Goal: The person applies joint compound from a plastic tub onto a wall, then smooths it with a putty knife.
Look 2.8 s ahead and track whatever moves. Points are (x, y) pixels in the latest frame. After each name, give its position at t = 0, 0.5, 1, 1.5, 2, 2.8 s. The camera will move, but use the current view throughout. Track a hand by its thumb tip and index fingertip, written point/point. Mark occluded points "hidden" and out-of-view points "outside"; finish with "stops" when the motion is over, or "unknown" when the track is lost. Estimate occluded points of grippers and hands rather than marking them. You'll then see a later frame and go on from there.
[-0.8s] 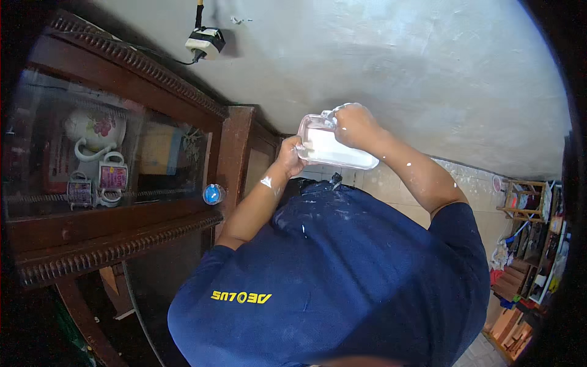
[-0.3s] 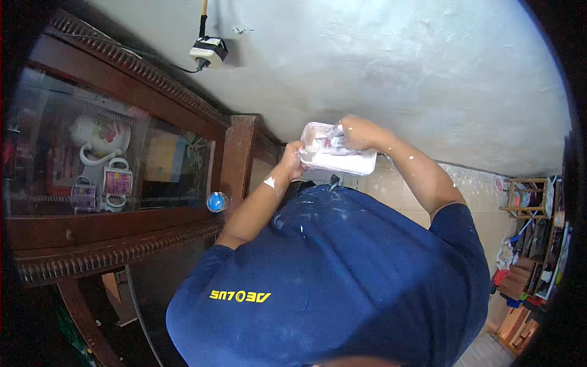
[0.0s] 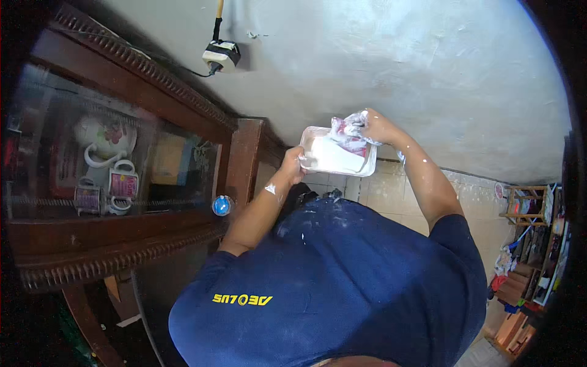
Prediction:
rectangular plastic tub of joint compound: (337, 152) (321, 159) (319, 153) (320, 142) (298, 141) (303, 154)
pink putty knife: (347, 138) (338, 151) (348, 144) (389, 139) (374, 116) (381, 97)
left hand: (303, 152)/(316, 147) (291, 157)/(305, 153) (288, 150)/(303, 146) (288, 141)/(302, 138) (266, 150)/(281, 141) (274, 161)/(285, 153)
right hand: (356, 130)/(353, 124) (358, 152)/(354, 148) (363, 154)/(362, 151) (397, 155)/(399, 150) (382, 119)/(375, 118) (396, 95)/(387, 92)

